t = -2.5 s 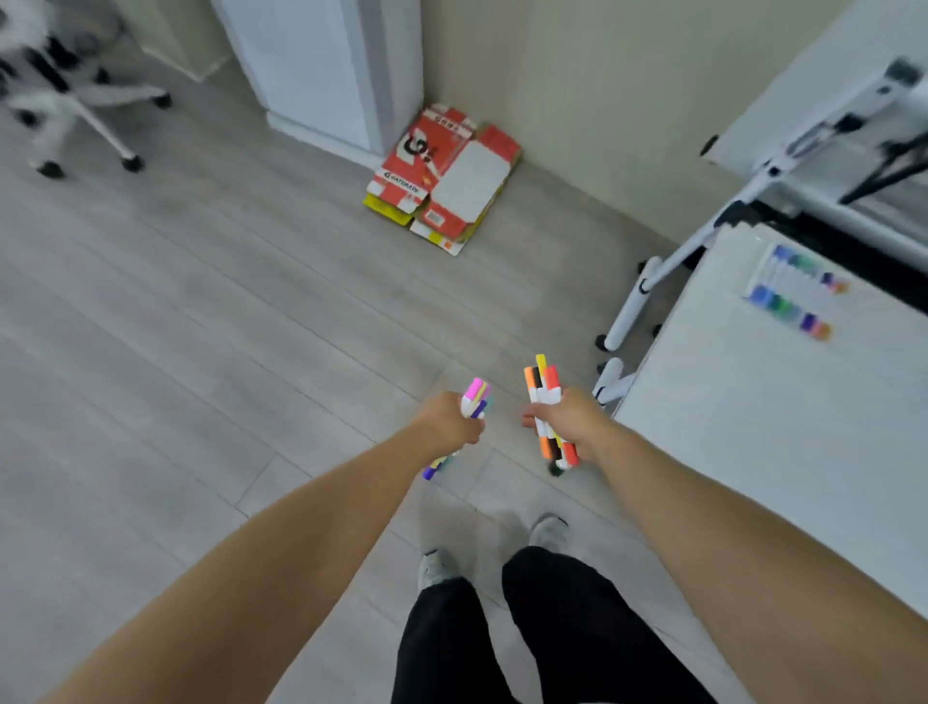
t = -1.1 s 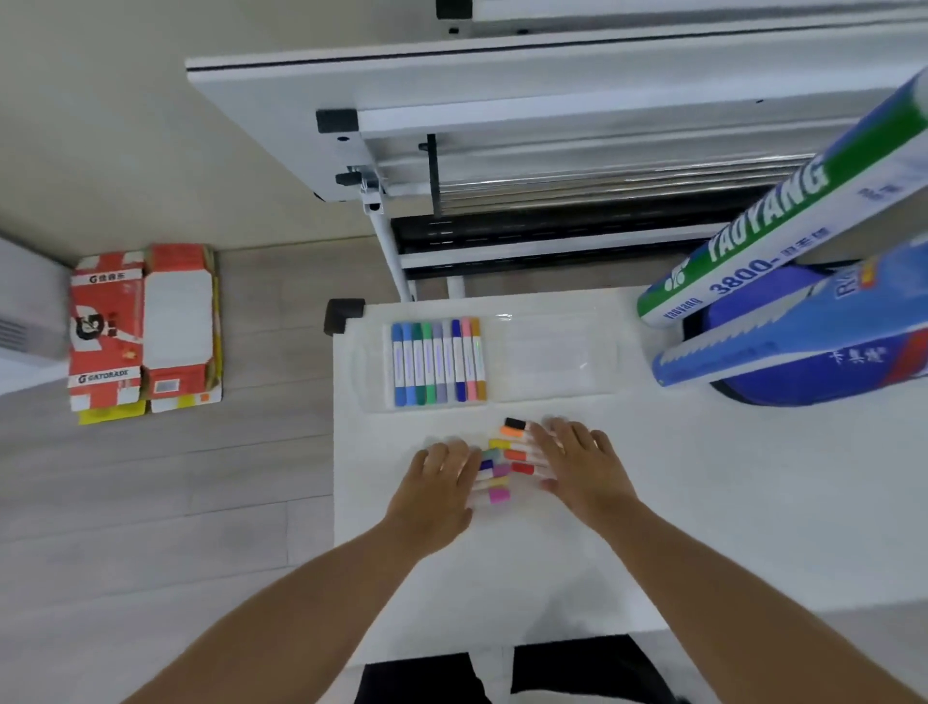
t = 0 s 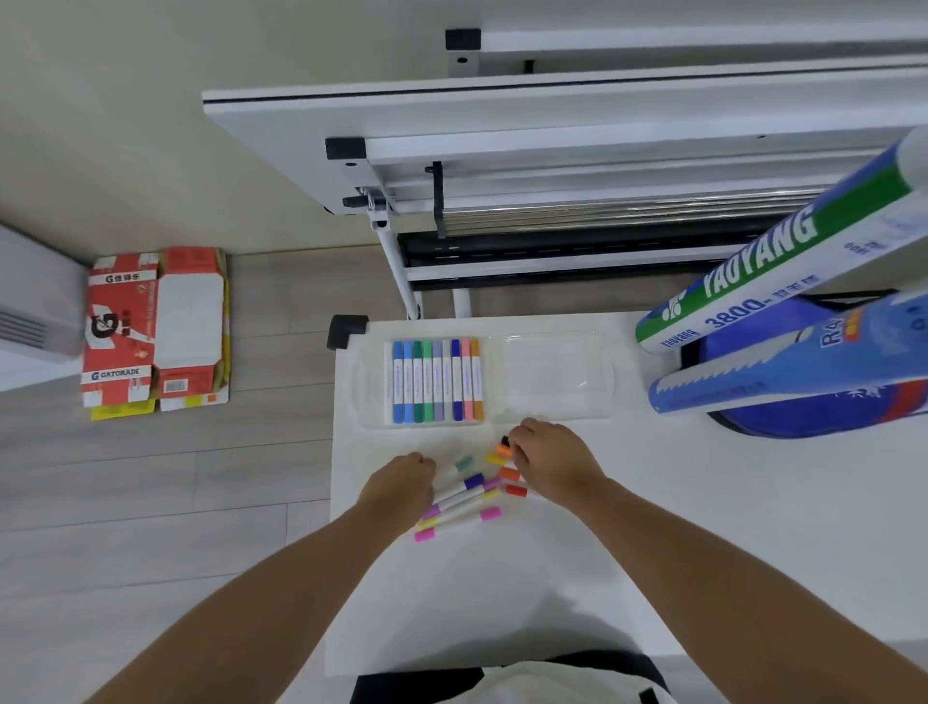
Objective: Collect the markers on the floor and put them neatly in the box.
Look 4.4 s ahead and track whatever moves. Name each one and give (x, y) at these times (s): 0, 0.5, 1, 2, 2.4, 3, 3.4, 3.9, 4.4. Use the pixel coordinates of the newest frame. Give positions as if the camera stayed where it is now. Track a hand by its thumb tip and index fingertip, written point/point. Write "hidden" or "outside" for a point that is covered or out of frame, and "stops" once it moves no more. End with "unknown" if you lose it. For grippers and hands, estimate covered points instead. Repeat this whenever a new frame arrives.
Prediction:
teal marker: (445, 473) (490, 403) (498, 379) stops
black marker: (508, 441) (537, 453) (537, 453) (537, 453) (539, 457) (520, 378) (513, 374) (510, 375) (504, 377)
left hand: (433, 482)/(428, 474) (492, 412)/(490, 418) (443, 397)/(452, 364) (468, 403)/(465, 356) stops
right hand: (517, 446)/(520, 451) (492, 394)/(494, 407) (493, 364)/(497, 380) (525, 424)/(531, 430) (547, 456)/(549, 452) (527, 379)/(518, 389) (515, 371)/(514, 381) (502, 379)/(514, 383) (505, 374)/(508, 383)

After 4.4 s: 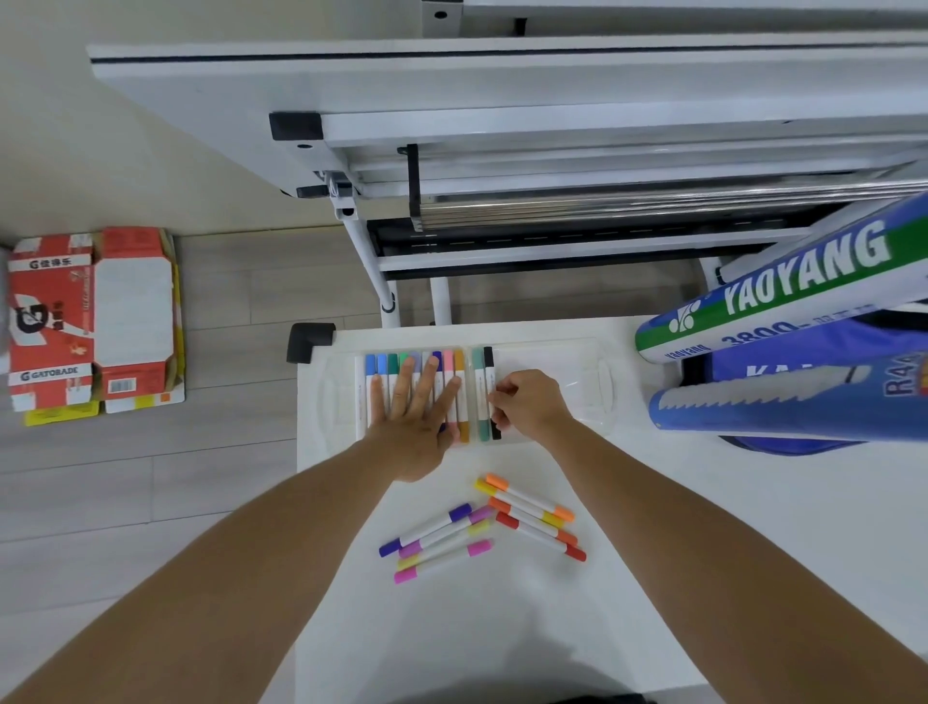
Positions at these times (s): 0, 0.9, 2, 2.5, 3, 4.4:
light orange marker: (529, 496) (527, 503) (513, 396) (503, 395) stops
golden yellow marker: (521, 504) (521, 504) (521, 504) (521, 504) (521, 504) (525, 412)
right hand: (493, 390)/(496, 400) (535, 499)/(536, 502) (496, 398)/(519, 410) (505, 390)/(511, 405) (510, 409)/(524, 425) (520, 424)/(537, 439)

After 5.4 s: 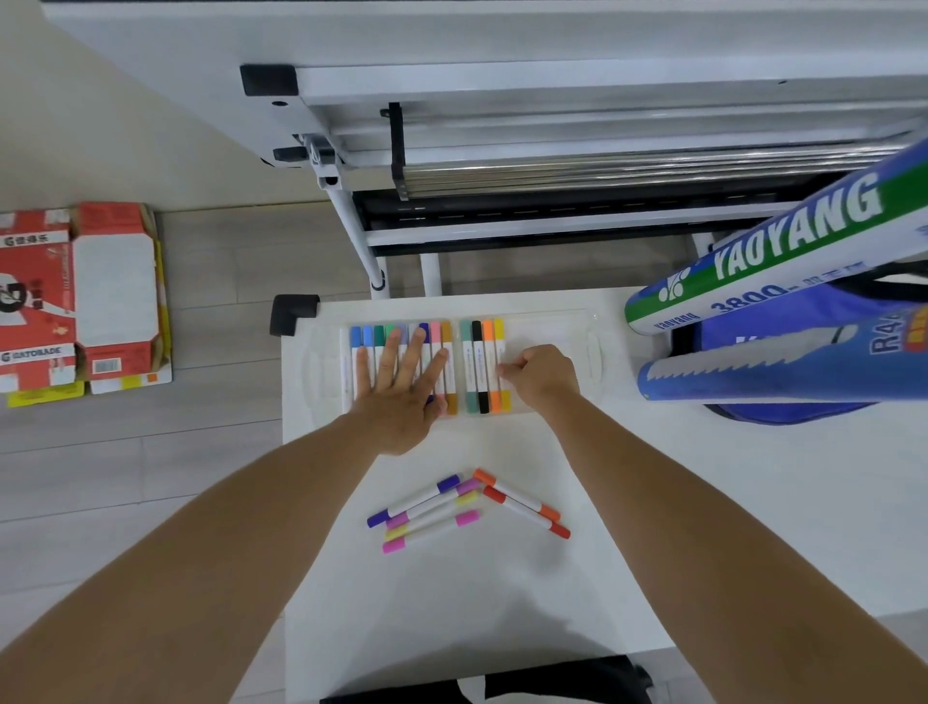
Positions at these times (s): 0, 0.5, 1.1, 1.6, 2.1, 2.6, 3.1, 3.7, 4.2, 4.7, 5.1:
red-orange marker: (518, 495) (518, 495) (518, 482) (525, 448) (516, 363) stops
red marker: (526, 512) (526, 512) (526, 512) (526, 512) (526, 512) (526, 512) (526, 512) (525, 466) (543, 374) (524, 373) (525, 362)
left hand: (443, 397)/(438, 346) (444, 398)/(437, 346) (441, 397)/(433, 345) (442, 396)/(433, 344) (443, 398)/(437, 347) (444, 398)/(437, 346) (443, 396)/(436, 345) (478, 393)/(475, 345) stops
right hand: (500, 362)/(514, 376) (504, 393)/(518, 412) (525, 484)/(533, 489) (525, 457)/(541, 471) (521, 365)/(515, 380) (516, 363)/(526, 379) (516, 418)/(523, 418) (528, 476)/(541, 484) (550, 367)/(546, 380) (513, 364)/(534, 382) (519, 352)/(532, 372)

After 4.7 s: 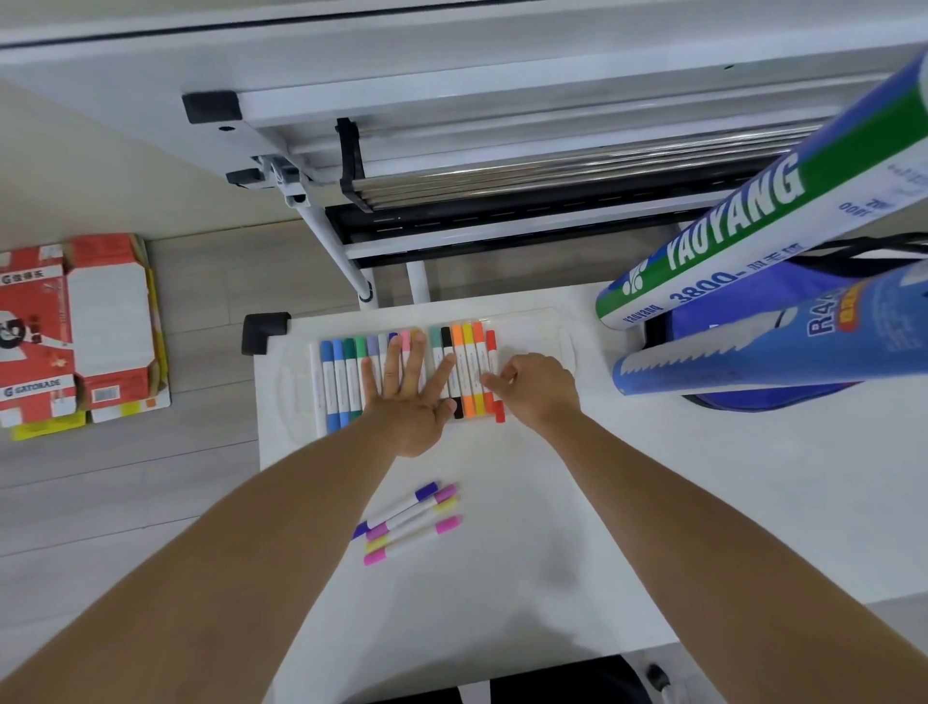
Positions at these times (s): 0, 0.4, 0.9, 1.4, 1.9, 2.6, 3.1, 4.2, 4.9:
dark purple marker: (396, 509) (396, 509) (396, 509) (396, 509) (412, 511) (529, 375) (522, 359) (506, 360) (506, 361)
left hand: (451, 399)/(443, 352) (450, 399)/(444, 352) (451, 400)/(445, 351) (368, 430)/(376, 386) (360, 438)/(360, 396) (431, 411)/(428, 368) (436, 415)/(428, 371) (435, 415)/(426, 370) (390, 429)/(401, 389)
right hand: (483, 368)/(506, 385) (490, 355)/(504, 375) (499, 356)/(518, 364) (436, 474)/(440, 474) (435, 512)/(425, 499) (527, 381)/(530, 402) (523, 356)/(522, 365) (501, 359)/(516, 361) (440, 512)/(438, 504)

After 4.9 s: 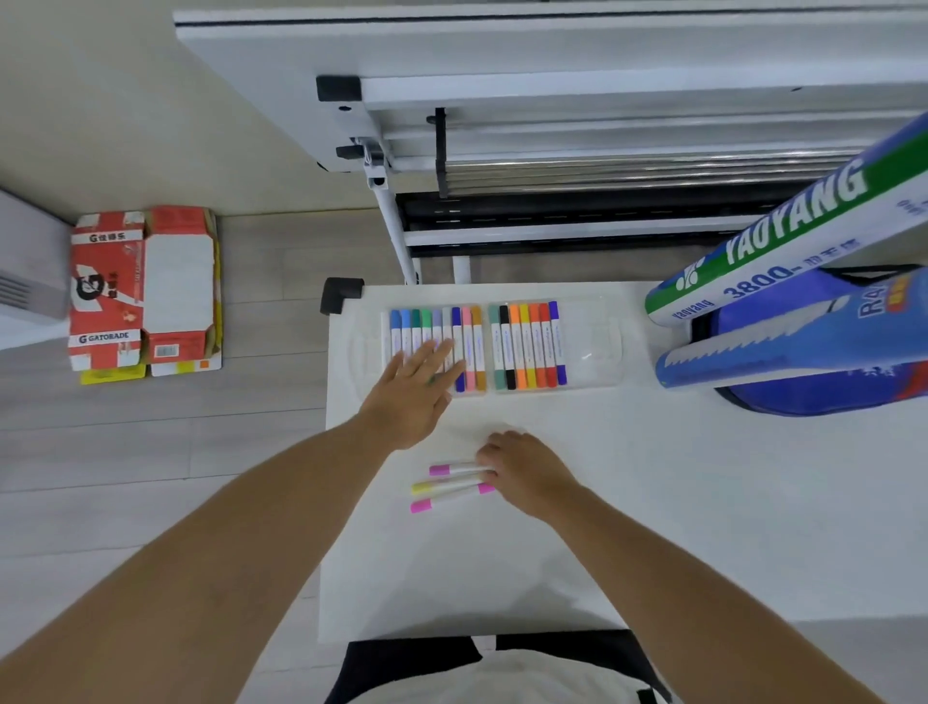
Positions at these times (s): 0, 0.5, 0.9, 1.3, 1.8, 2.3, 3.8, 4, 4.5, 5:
light purple marker: (470, 469) (515, 428) (590, 353) (564, 345) stops
pale yellow marker: (452, 483) (452, 483) (452, 483) (452, 483) (452, 483) (452, 483) (597, 343) (587, 337) (577, 343) (577, 343)
left hand: (448, 391)/(460, 357) (479, 370)/(478, 331) (528, 368)/(520, 324) (525, 370)/(519, 327) (526, 371)/(520, 326) (478, 385)/(491, 350) (503, 374)/(500, 329) stops
right hand: (485, 472)/(484, 465) (531, 440)/(535, 436) (597, 361)/(599, 377) (563, 348)/(574, 355) (563, 348)/(575, 351) (524, 399)/(538, 417) (596, 333)/(590, 347) (585, 330)/(585, 344) (575, 334)/(578, 340) (576, 333)/(587, 340)

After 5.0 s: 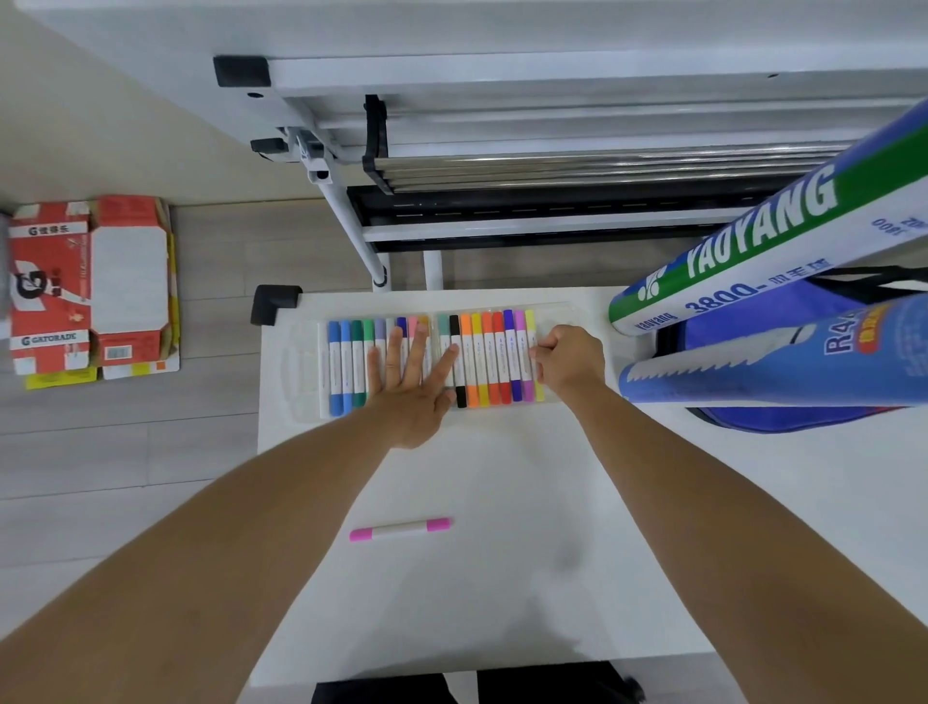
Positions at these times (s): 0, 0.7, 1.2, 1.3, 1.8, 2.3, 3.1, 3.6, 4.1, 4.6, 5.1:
clear plastic marker case: (436, 361) (436, 361) (436, 361) (436, 361) (436, 361) (436, 361) (437, 359) (393, 397) (365, 418) (355, 421) (460, 440)
bright pink marker: (400, 530) (397, 530) (514, 404) (543, 385) (558, 352) (544, 354) (546, 354) (497, 392) (497, 392) (497, 392) hidden
left hand: (452, 392)/(451, 342) (397, 400)/(401, 354) (418, 376)/(397, 327) (421, 371)/(399, 322) (424, 365)/(404, 319) (424, 367)/(403, 320) (425, 367)/(403, 319) (379, 404)/(361, 353) (252, 432)/(222, 389) (185, 422)/(189, 421) (488, 463)/(461, 383)
right hand: (534, 343)/(545, 351) (412, 537)/(413, 520) (518, 424)/(522, 428) (541, 398)/(542, 397) (567, 356)/(561, 359) (542, 351)/(549, 360) (551, 350)/(567, 351) (511, 385)/(516, 393) (402, 447)/(431, 394) (422, 436)/(435, 393) (548, 451)/(552, 418)

